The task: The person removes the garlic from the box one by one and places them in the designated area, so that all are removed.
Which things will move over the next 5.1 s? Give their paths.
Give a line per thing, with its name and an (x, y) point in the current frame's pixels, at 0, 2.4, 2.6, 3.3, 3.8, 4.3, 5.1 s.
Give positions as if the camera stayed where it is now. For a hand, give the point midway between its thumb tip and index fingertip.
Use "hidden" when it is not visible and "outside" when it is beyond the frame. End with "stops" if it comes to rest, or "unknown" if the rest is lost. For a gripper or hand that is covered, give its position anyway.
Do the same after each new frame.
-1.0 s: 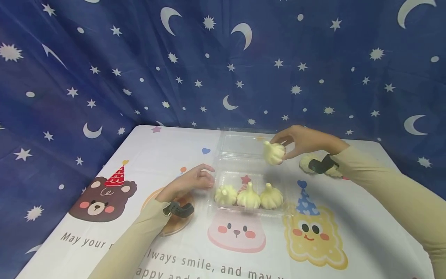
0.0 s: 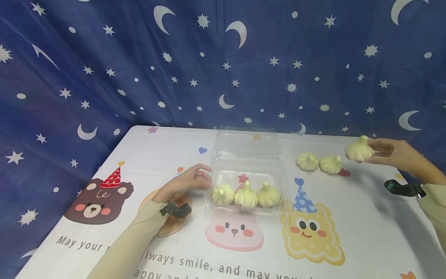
pale yellow garlic bulb: (359, 150) (356, 162) stops

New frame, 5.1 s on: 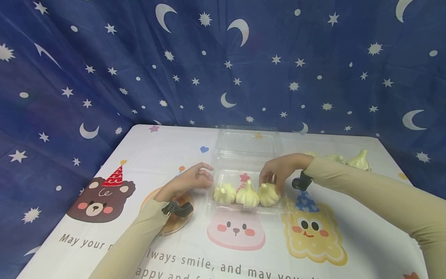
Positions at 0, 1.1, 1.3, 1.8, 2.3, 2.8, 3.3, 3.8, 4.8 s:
pale yellow garlic bulb: (269, 195) (267, 193) (268, 193) (270, 184) (286, 163) (334, 154) (364, 164) (364, 177) (360, 185)
right hand: (269, 191) (266, 190) (267, 191) (269, 181) (288, 160) (339, 150) (371, 162) (371, 175) (368, 182)

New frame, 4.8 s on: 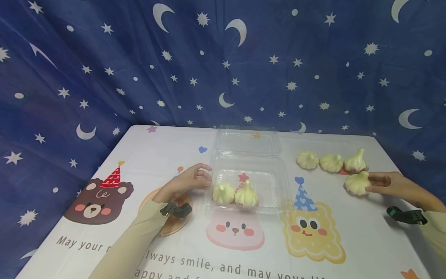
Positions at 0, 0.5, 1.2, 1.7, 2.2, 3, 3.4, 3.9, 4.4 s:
pale yellow garlic bulb: (246, 196) (246, 196) (246, 196) (246, 196) (246, 196) (246, 196) (245, 195) (247, 194) (255, 179)
right hand: (365, 181) (368, 181) (375, 161) (329, 153) (271, 175) (248, 196) (245, 197) (246, 198) (257, 183)

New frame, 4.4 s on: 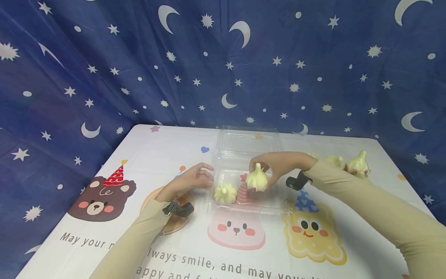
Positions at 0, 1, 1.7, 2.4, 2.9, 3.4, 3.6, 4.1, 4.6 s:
pale yellow garlic bulb: (257, 179) (318, 162) (329, 173) (305, 176) (302, 177) stops
right hand: (258, 183) (316, 166) (327, 176) (304, 177) (300, 177) (306, 176) (311, 174) (314, 168) (267, 174)

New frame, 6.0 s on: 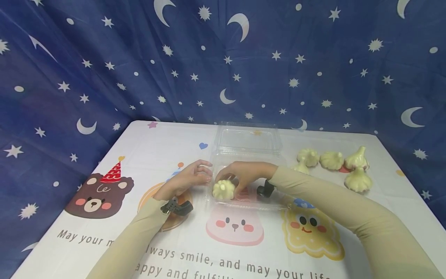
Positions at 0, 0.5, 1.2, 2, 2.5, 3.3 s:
pale yellow garlic bulb: (224, 190) (226, 189) (258, 168) (322, 162) (325, 170) hidden
right hand: (225, 191) (227, 189) (259, 168) (326, 161) (330, 171) unknown

